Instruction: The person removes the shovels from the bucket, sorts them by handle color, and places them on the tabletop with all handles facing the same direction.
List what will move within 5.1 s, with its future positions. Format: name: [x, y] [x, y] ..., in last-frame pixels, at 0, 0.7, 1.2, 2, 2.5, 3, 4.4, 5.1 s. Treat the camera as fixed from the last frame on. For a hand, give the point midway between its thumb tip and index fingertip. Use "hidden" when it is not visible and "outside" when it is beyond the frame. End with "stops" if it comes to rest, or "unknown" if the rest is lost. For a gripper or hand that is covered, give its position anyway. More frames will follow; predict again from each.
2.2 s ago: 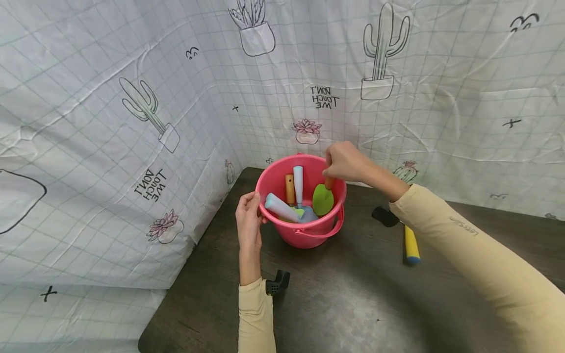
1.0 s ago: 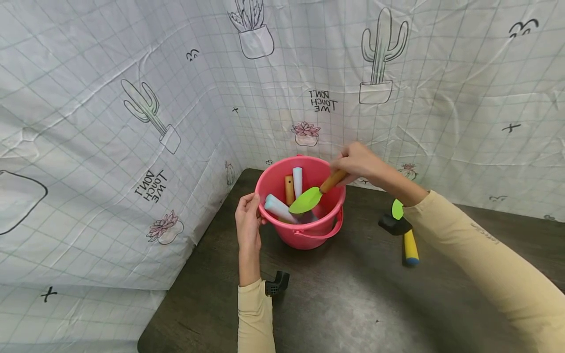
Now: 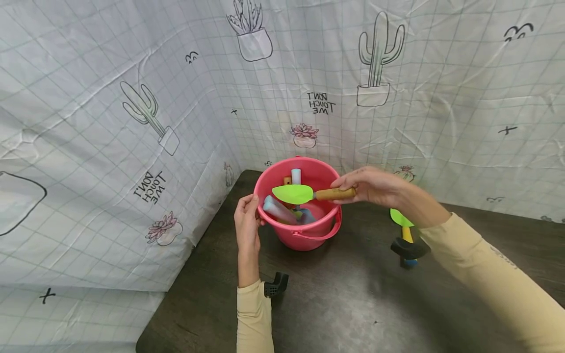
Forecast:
bright green shovel with wooden handle: [313, 194] [316, 190] [317, 188] [327, 187] [336, 185] [346, 184] [383, 193] [404, 196]
right hand: [344, 187] [343, 191] [343, 198] [350, 201] [357, 196] [367, 197] [406, 208] [427, 212]

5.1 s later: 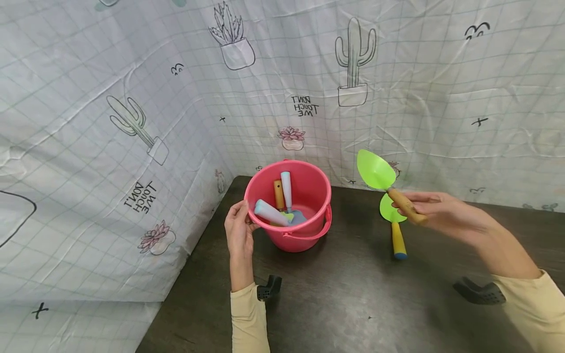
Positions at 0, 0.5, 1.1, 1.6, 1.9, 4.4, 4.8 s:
bright green shovel with wooden handle: [388, 189] [403, 192] [419, 195] [422, 203] [428, 206] [440, 227] [438, 227]

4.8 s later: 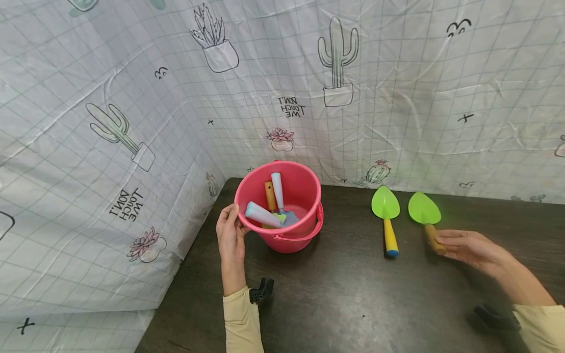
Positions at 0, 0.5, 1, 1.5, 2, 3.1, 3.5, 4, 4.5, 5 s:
left hand: [248, 204] [248, 203] [249, 203] [249, 202] [249, 202] [249, 205] [251, 209] [255, 214] [248, 208] [247, 204]
right hand: [444, 236] [442, 237] [442, 236] [444, 235] [445, 234] [456, 212] [449, 209] [432, 199] [405, 193] [385, 188]

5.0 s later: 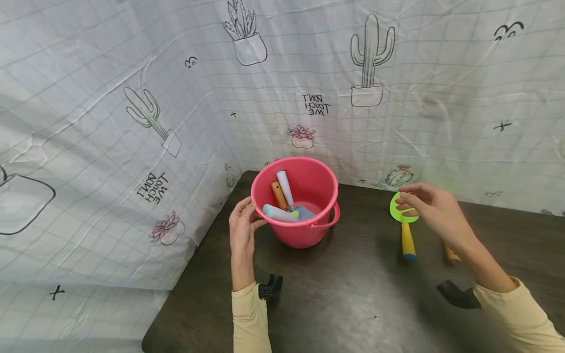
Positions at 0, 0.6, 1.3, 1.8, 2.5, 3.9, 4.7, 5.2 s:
right hand: [408, 193] [397, 190] [381, 189] [370, 189] [353, 190] [335, 194] [321, 194] [316, 192]

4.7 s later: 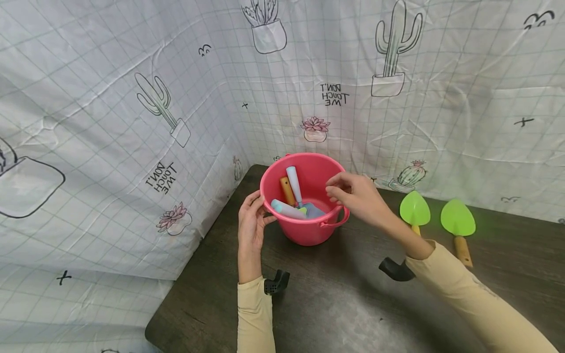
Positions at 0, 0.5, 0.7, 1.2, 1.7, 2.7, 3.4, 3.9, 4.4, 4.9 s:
right hand: [336, 190] [330, 188] [328, 189] [317, 191] [305, 191] [298, 186] [297, 185] stops

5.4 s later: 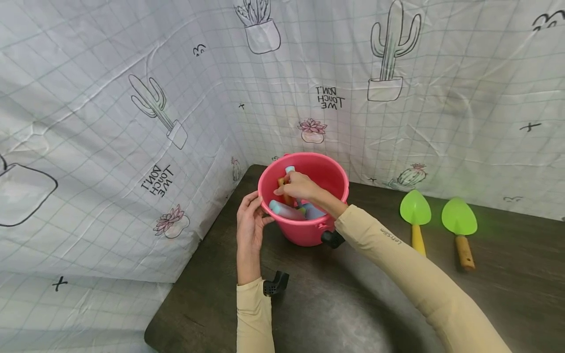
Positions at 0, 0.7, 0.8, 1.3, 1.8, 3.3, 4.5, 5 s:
pale green shovel with wooden handle: [289, 200] [289, 199] [289, 199] [287, 201] [285, 203] [284, 200] [278, 183] [284, 175]
right hand: [289, 190] [287, 189] [286, 189] [283, 194] [282, 198] [281, 191] [284, 170] [297, 158]

